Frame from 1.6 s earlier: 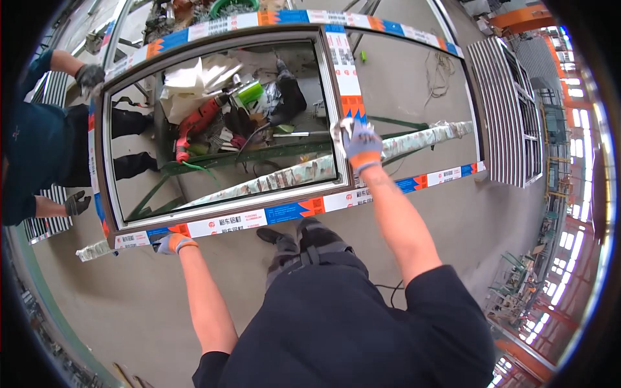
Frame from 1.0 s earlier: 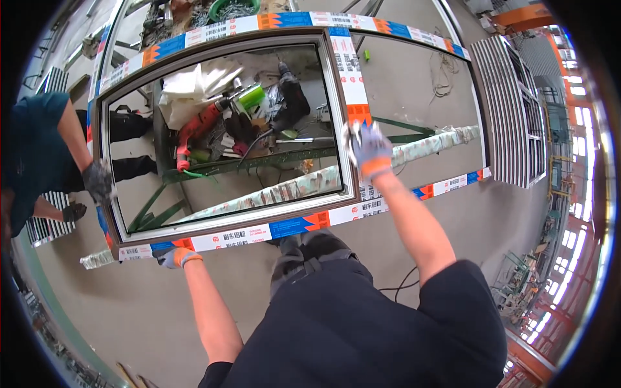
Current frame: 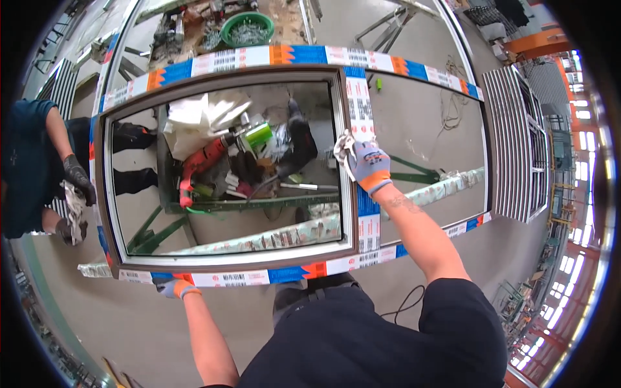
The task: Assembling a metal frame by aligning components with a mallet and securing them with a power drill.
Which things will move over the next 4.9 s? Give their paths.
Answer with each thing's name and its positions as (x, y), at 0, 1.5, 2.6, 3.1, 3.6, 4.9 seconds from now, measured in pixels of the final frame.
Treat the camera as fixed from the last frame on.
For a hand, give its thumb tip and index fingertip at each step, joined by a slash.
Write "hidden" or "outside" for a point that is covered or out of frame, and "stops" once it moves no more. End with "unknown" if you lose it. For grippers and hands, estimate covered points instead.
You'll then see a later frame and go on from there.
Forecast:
stained white rag: (344, 151) (349, 59) (282, 65) (220, 68) (259, 67) (288, 75)
left hand: (158, 279)/(160, 277) (159, 282)/(154, 281) (160, 287)/(155, 290) (160, 276)/(156, 277) (160, 277)/(160, 276) (165, 281)/(161, 279)
right hand: (350, 152)/(355, 145) (354, 55)/(359, 57) (281, 60)/(287, 61) (222, 61)/(226, 61) (255, 57)/(268, 59) (291, 59)/(298, 60)

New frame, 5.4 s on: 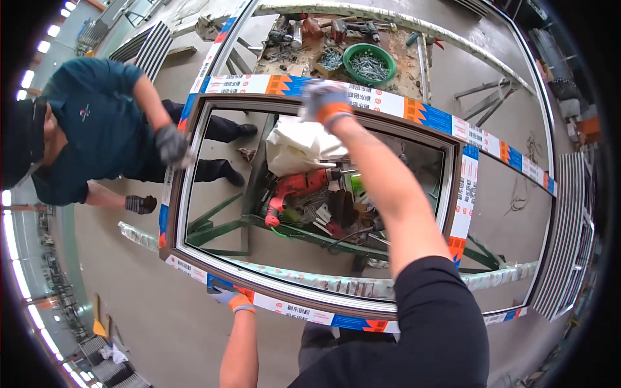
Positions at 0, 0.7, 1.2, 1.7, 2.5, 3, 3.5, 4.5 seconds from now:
stained white rag: (308, 103) (283, 102) (335, 91) (441, 121) (451, 283) (328, 292) (390, 307) (263, 281)
left hand: (213, 280)/(208, 277) (214, 285)/(207, 282) (218, 277)/(211, 276) (213, 280)/(209, 280) (227, 271)/(216, 271) (214, 261)/(210, 269) (220, 259)/(215, 267) (218, 266)/(209, 273)
right hand: (316, 95)/(316, 96) (289, 94)/(289, 95) (334, 86)/(338, 83) (435, 119)/(440, 117) (448, 281)/(455, 276) (328, 294)/(334, 289) (391, 307)/(399, 302) (267, 293)/(266, 284)

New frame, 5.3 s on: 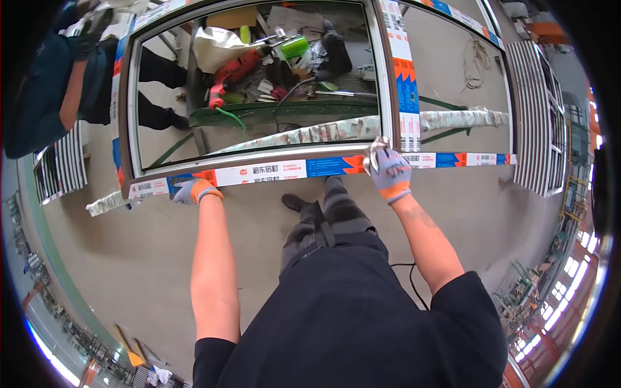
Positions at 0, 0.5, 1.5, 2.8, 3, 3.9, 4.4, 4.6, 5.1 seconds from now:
stained white rag: (376, 152) (405, 145) (280, 152) (323, 143) (239, 142) (350, 171) (368, 154) (380, 166) (283, 151)
left hand: (197, 178)/(190, 190) (193, 167)/(192, 180) (197, 183)/(192, 183) (233, 237)/(233, 232) (233, 231)/(233, 225) (316, 204)/(319, 183) (332, 172)/(335, 164) (364, 182)/(363, 163) (285, 160)/(268, 155)
right hand: (380, 157)/(385, 144) (398, 151)/(408, 140) (278, 167)/(273, 161) (305, 154)/(317, 146) (234, 157)/(239, 152) (367, 170)/(363, 149) (408, 158)/(394, 157) (400, 164)/(388, 165) (415, 156)/(416, 153)

